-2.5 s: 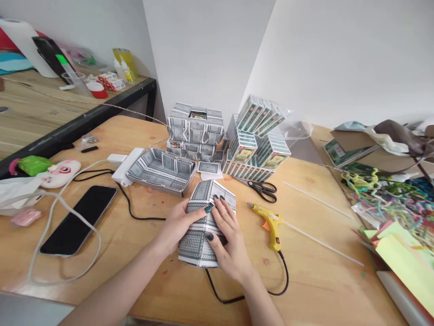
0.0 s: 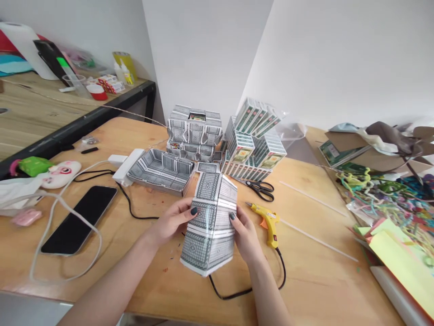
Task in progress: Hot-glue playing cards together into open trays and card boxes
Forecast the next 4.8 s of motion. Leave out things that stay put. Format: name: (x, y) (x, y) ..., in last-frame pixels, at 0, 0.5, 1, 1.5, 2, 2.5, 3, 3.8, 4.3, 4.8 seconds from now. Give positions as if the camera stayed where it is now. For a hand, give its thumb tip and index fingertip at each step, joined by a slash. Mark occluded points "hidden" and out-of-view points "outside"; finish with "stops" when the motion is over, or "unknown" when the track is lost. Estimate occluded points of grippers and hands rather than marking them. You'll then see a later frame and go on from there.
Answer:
gray patterned playing-card tray: (211, 223) (229, 208) (233, 206) (232, 205) (227, 210) (215, 214) (204, 205) (207, 228) (209, 227) (206, 225)
yellow hot glue gun: (269, 221) (269, 221) (269, 221) (269, 221) (269, 221) (269, 221) (269, 221) (266, 217) (268, 211) (271, 205)
left hand: (200, 210)/(207, 207) (207, 219)/(204, 188) (209, 224)/(205, 190) (210, 223)/(205, 189) (206, 213)/(206, 191) (202, 210)/(202, 189) (195, 196)/(192, 187) (203, 205)/(206, 194) (205, 202)/(211, 199) (202, 200)/(207, 195)
right hand: (233, 215)/(228, 201) (238, 223)/(250, 198) (237, 223)/(244, 202) (236, 221)/(244, 203) (236, 219)/(241, 206) (255, 212)/(241, 206) (285, 210)/(281, 227) (259, 223)/(273, 227) (259, 217)/(274, 221) (212, 170)/(208, 169)

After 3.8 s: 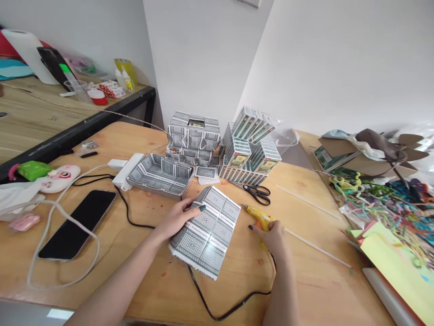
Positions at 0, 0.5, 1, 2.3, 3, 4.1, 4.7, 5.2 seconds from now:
gray patterned playing-card tray: (206, 232) (208, 231) (205, 229) (205, 217) (210, 204) stops
single gray-backed playing card: (205, 172) (205, 172) (204, 168) (231, 172) (260, 222) (242, 223) stops
yellow hot glue gun: (263, 220) (265, 214) (269, 209) stops
left hand: (202, 209)/(205, 198) (203, 206)/(209, 203) (201, 204)/(205, 199) (204, 204)/(202, 183) (227, 220)/(233, 218) (230, 230)/(236, 222) (232, 226)/(242, 222) (231, 227)/(240, 220)
right hand: (257, 227)/(270, 230) (256, 221)/(271, 224) (211, 175)/(206, 173) (234, 176)/(235, 182) (264, 218)/(258, 212) (249, 219)/(244, 220) (250, 217)/(249, 220) (249, 214)/(243, 216)

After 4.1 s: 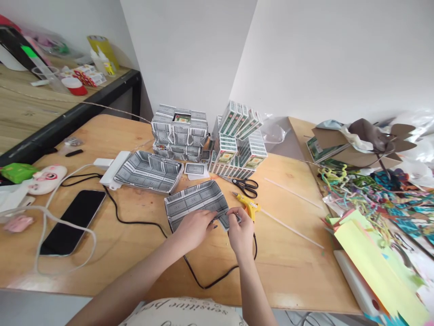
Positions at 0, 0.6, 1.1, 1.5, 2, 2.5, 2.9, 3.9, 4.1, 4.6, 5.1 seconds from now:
gray patterned playing-card tray: (195, 203) (194, 202) (194, 203) (194, 204) (194, 202) (193, 202) (193, 202) (217, 192) (222, 198) (223, 202) (217, 200)
single gray-backed playing card: (226, 219) (227, 220) (225, 218) (230, 222) (231, 223) (230, 222) (227, 221) (239, 205) (236, 199) (227, 191) (219, 188)
left hand: (215, 225)/(221, 217) (216, 222)/(227, 217) (215, 222)/(225, 215) (216, 222)/(222, 216) (217, 220)/(226, 211) (220, 218)/(227, 212) (218, 214)/(225, 211) (231, 203)/(233, 201) (229, 192)/(231, 194) (221, 190)/(225, 192) (217, 195)/(217, 193)
right hand: (232, 216)/(227, 216) (233, 214)/(232, 216) (232, 211)/(227, 213) (228, 216)/(228, 216) (229, 219)/(225, 216) (227, 217)/(225, 216) (224, 216)/(223, 215) (241, 206)/(246, 213) (243, 197)/(249, 207) (240, 188)/(241, 188) (230, 187)/(232, 188)

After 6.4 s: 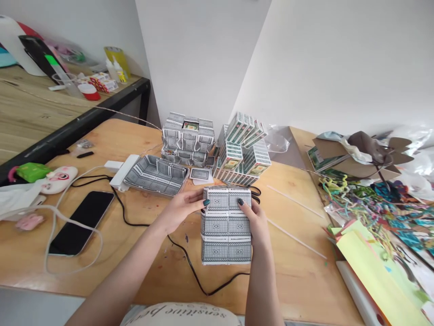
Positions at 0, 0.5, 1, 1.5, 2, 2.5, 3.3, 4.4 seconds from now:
gray patterned playing-card tray: (227, 225) (227, 229) (227, 234) (227, 235) (223, 236) (218, 232) (223, 239) (225, 227)
left hand: (209, 203)/(213, 189) (206, 204)/(213, 191) (207, 208)/(216, 199) (209, 209)/(217, 203) (207, 208)/(213, 210) (198, 205)/(201, 193) (203, 204)/(206, 197) (196, 203)/(202, 189)
right hand: (241, 201)/(238, 196) (242, 204)/(238, 200) (241, 208)/(240, 202) (240, 208)/(242, 202) (234, 211)/(239, 202) (230, 215)/(236, 205) (240, 214)/(243, 206) (235, 228)/(248, 209)

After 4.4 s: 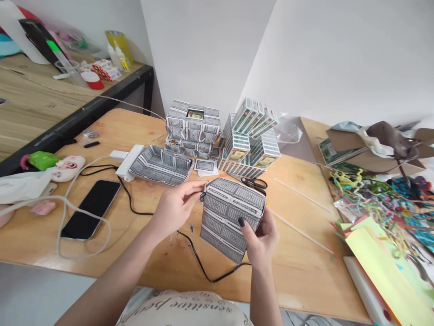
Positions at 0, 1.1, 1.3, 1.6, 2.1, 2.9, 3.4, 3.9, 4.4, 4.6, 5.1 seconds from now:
gray patterned playing-card tray: (231, 218) (226, 223) (224, 224) (224, 224) (224, 224) (223, 226) (220, 224) (219, 223) (220, 227) stops
left hand: (200, 194)/(206, 179) (206, 190)/(208, 183) (203, 190)/(205, 183) (202, 191)/(206, 183) (201, 196)/(207, 185) (203, 197)/(208, 186) (203, 194)/(208, 186) (204, 193)/(208, 186) (205, 197)/(208, 189) (203, 200)/(208, 194) (204, 195)/(208, 183)
right hand: (240, 220)/(254, 201) (243, 211)/(247, 198) (242, 210)/(246, 197) (241, 210)/(245, 197) (241, 210)/(245, 199) (242, 209)/(244, 200) (239, 206)/(241, 199) (236, 209)/(240, 201) stops

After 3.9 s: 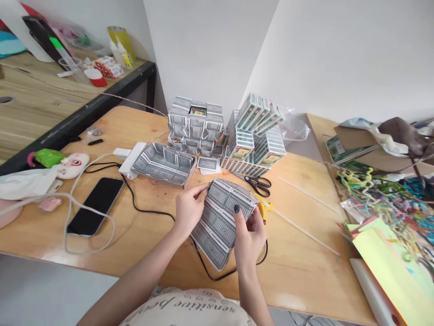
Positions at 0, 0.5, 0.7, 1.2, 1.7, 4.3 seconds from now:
gray patterned playing-card tray: (222, 223) (223, 226) (223, 229) (224, 229) (225, 236) (229, 238)
left hand: (206, 192)/(210, 184) (207, 195)/(210, 188) (206, 199)/(211, 193) (206, 194)/(210, 181) (205, 200)/(212, 188) (211, 200)/(209, 194)
right hand: (239, 209)/(244, 200) (241, 208)/(244, 199) (241, 209)/(245, 200) (242, 210)/(244, 201) (243, 210)/(243, 203) (250, 211)/(247, 206)

